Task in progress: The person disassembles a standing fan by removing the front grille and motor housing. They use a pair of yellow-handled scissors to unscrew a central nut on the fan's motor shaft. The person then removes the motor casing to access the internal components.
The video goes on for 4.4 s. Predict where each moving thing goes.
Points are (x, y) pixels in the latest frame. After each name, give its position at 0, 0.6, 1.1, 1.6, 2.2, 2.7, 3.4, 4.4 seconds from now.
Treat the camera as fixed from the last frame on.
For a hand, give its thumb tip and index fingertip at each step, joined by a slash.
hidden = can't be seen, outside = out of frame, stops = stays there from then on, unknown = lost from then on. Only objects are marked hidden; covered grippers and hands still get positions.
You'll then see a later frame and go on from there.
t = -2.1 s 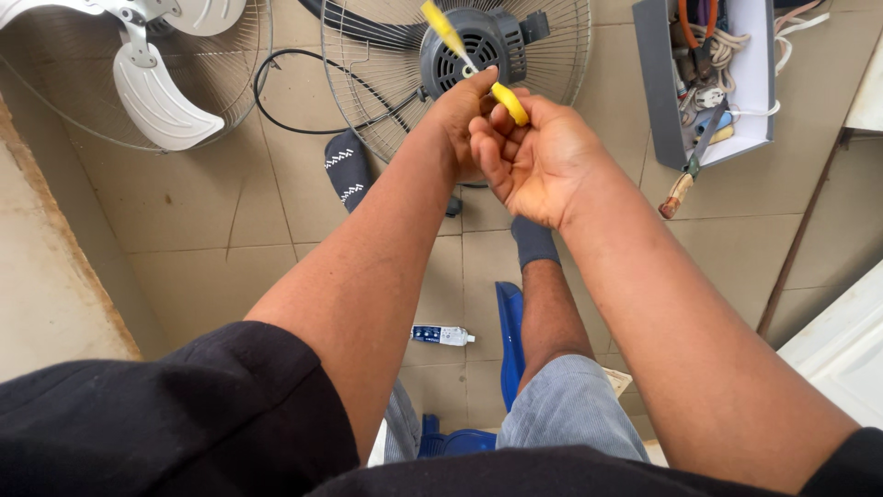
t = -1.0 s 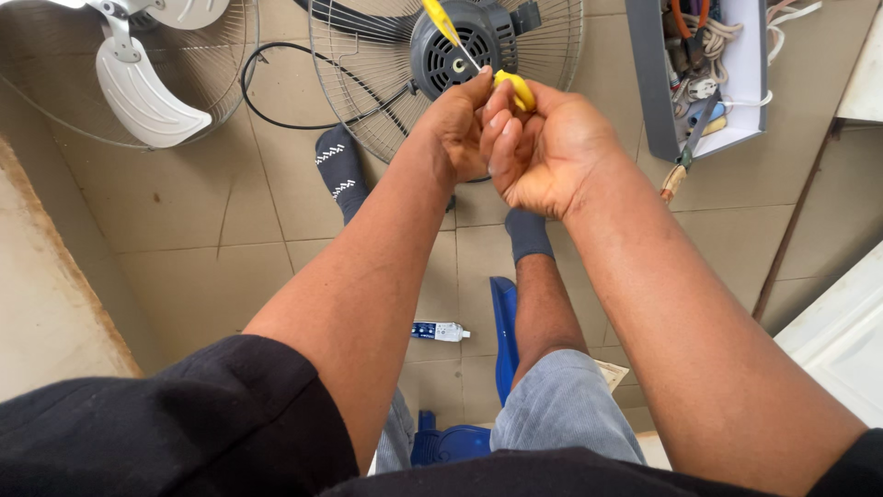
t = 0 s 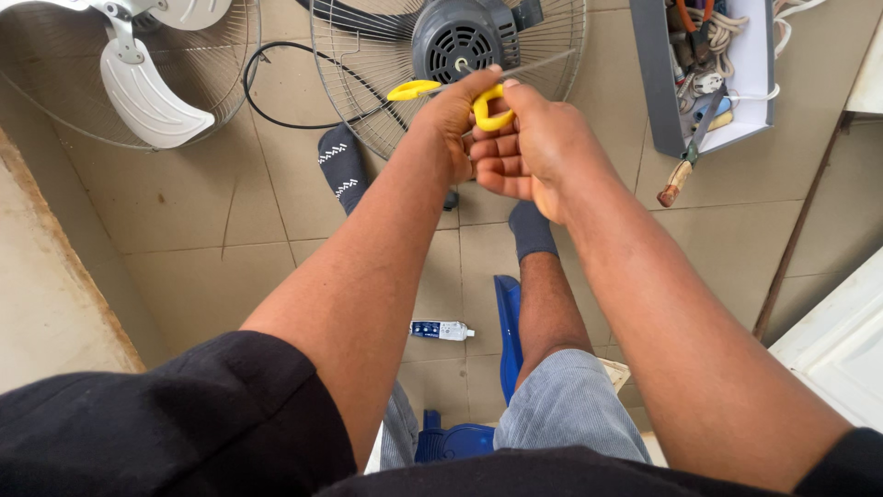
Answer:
yellow-handled scissors: (476, 94) (500, 89) (494, 95) (470, 77) (482, 100) (474, 102) (481, 77) (469, 84)
left hand: (490, 65)/(502, 101) (484, 63)/(503, 99) (493, 62)/(503, 100) (482, 70)/(498, 100) (473, 54)/(504, 93) (489, 53)/(494, 97) (485, 59)/(495, 101) (462, 70)/(497, 97)
right hand: (514, 83)/(482, 130) (508, 91)/(484, 130) (498, 80)/(482, 153) (503, 75)/(463, 121) (495, 87)/(475, 121) (483, 97)/(467, 140) (498, 65)/(472, 144) (500, 80)/(470, 110)

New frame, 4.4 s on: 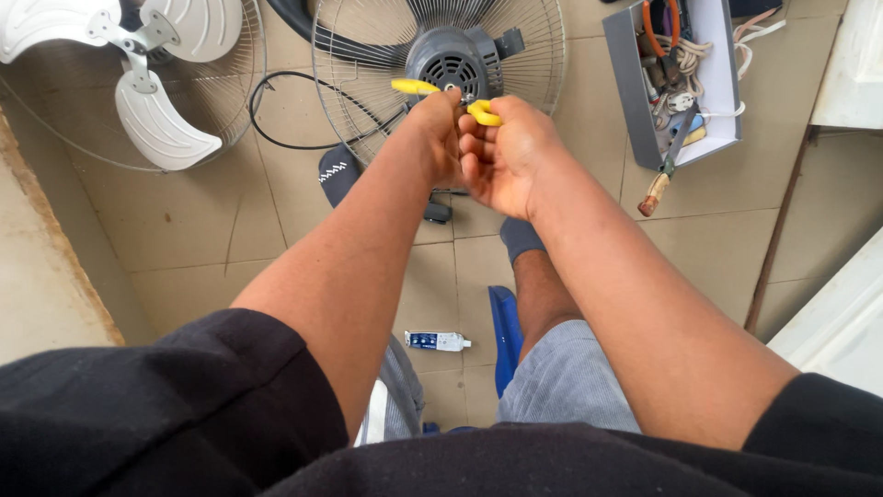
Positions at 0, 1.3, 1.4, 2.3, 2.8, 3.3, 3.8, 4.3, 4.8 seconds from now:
yellow-handled scissors: (462, 101) (454, 113) (458, 94) (467, 112) (463, 97) (476, 99) (454, 100) (479, 109) (452, 96)
left hand: (455, 89)/(487, 112) (467, 84)/(489, 110) (460, 89)/(493, 113) (473, 100)/(483, 115) (462, 95)/(483, 111) (460, 85)/(485, 101) (468, 79)/(486, 105) (455, 89)/(489, 96) (471, 85)/(494, 99)
right hand: (490, 96)/(464, 122) (482, 117)/(465, 145) (491, 117)/(470, 125) (504, 103)/(491, 148) (510, 94)/(479, 157) (516, 97)/(484, 154) (492, 99)/(493, 157) (490, 94)/(493, 140) (483, 86)/(453, 128)

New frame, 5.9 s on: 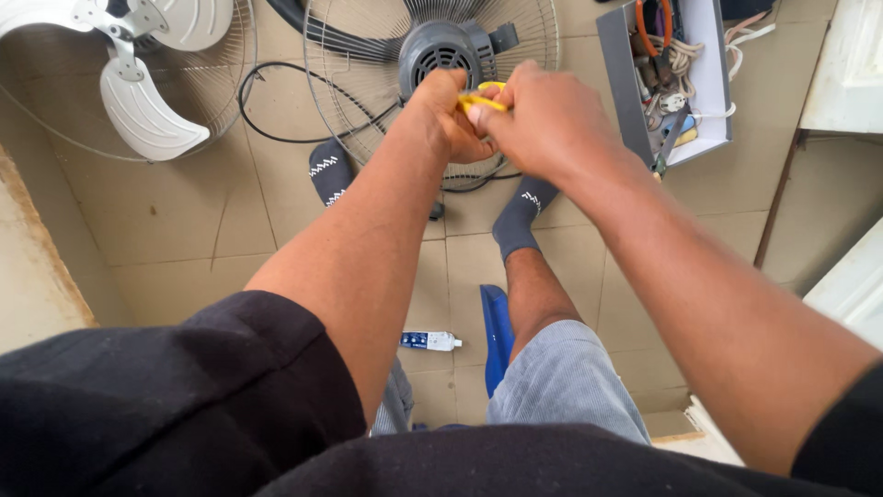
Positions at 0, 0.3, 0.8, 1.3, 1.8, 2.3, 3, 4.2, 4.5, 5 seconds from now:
yellow-handled scissors: (480, 98) (460, 81) (437, 62) (468, 90) (455, 70) (480, 67) (490, 75) (476, 77) (465, 90) (464, 66)
left hand: (461, 71)/(494, 85) (467, 62)/(501, 77) (459, 64)/(502, 94) (464, 62)/(499, 85) (483, 60)/(482, 78) (474, 67)/(492, 87) (484, 32)/(495, 52) (454, 65)/(491, 84) (456, 66)/(495, 86) (464, 71)/(490, 88)
right hand: (468, 107)/(511, 100) (494, 70)/(469, 95) (471, 83)/(493, 146) (493, 78)/(504, 124) (508, 79)/(479, 120) (503, 67)/(491, 130) (500, 75)/(510, 130) (509, 72)/(495, 126) (491, 75)/(479, 100) (493, 64)/(496, 134)

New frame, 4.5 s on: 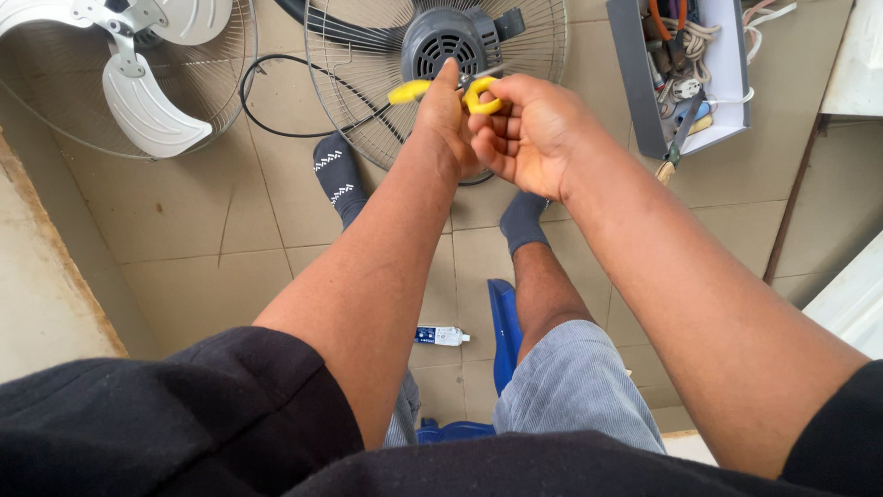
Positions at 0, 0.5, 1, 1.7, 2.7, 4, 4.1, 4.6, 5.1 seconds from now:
yellow-handled scissors: (466, 91) (465, 67) (475, 91) (448, 78) (454, 77) (469, 81) (464, 78) (478, 62) (464, 80)
left hand: (458, 65)/(498, 86) (466, 70)/(493, 87) (452, 74)/(496, 88) (468, 71)/(499, 86) (477, 56)/(509, 77) (472, 57)/(513, 81) (481, 61)/(513, 78) (467, 68)/(483, 107) (453, 59)/(491, 79)
right hand: (494, 77)/(480, 103) (495, 67)/(499, 139) (484, 97)/(516, 119) (476, 106)/(508, 116) (492, 76)/(481, 129) (504, 68)/(481, 108) (503, 64)/(474, 111) (502, 43)/(503, 127) (465, 79)/(519, 103)

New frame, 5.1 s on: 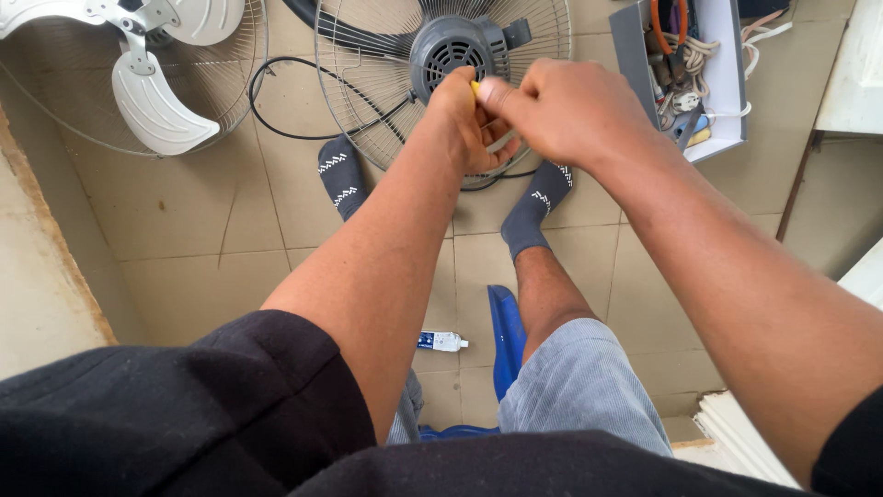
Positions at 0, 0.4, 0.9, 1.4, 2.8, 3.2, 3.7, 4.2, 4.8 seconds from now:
yellow-handled scissors: (477, 88) (467, 84) (454, 65) (489, 96) (500, 104) (479, 80) (480, 79) (496, 96) (483, 86)
left hand: (466, 69)/(502, 89) (485, 69)/(512, 87) (467, 69)/(514, 100) (465, 70)/(500, 92) (487, 94)/(485, 86) (469, 77)/(490, 98) (480, 76)/(508, 100) (483, 85)/(503, 98) (495, 73)/(515, 89)
right hand: (482, 87)/(531, 112) (519, 73)/(495, 124) (483, 93)/(516, 141) (476, 110)/(508, 105) (478, 112)/(507, 89) (520, 67)/(495, 107) (520, 86)/(514, 125) (492, 131)/(504, 99) (499, 113)/(542, 111)

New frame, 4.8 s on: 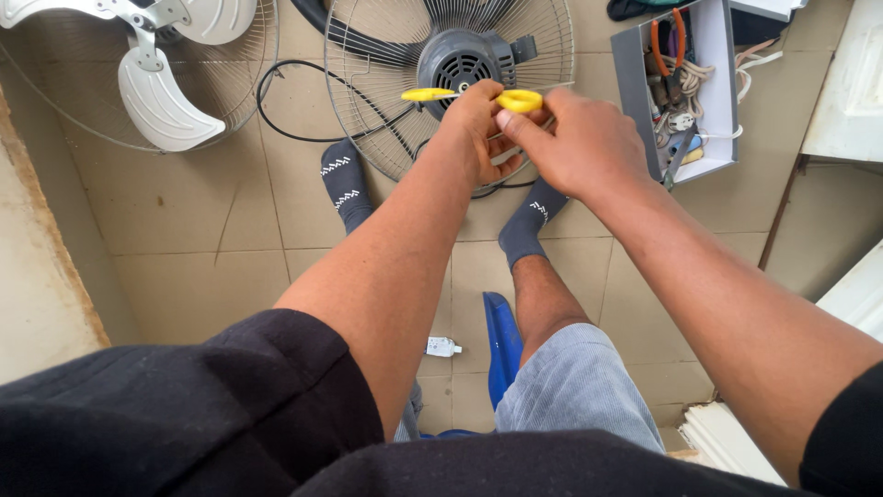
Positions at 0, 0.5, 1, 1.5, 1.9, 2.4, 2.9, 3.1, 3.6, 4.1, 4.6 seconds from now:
yellow-handled scissors: (490, 98) (479, 81) (512, 107) (491, 113) (498, 88) (505, 106) (505, 105) (501, 106) (522, 103) (508, 105) (472, 91)
left hand: (501, 86)/(520, 103) (501, 87)/(512, 110) (499, 105)/(521, 106) (497, 97)/(511, 104) (499, 89)/(514, 105) (493, 103)/(508, 110) (510, 102)/(526, 105) (505, 96)/(516, 109) (509, 102)/(524, 111) (493, 86)/(508, 111) (495, 89)/(512, 109)
right hand: (506, 125)/(546, 126) (495, 111)/(539, 145) (491, 115)/(532, 114) (523, 95)/(519, 141) (508, 111)/(540, 133) (487, 136)/(510, 109) (522, 113)/(566, 89) (509, 129)/(527, 102) (499, 112)/(522, 88) (517, 106)/(520, 92) (489, 124)/(514, 110)

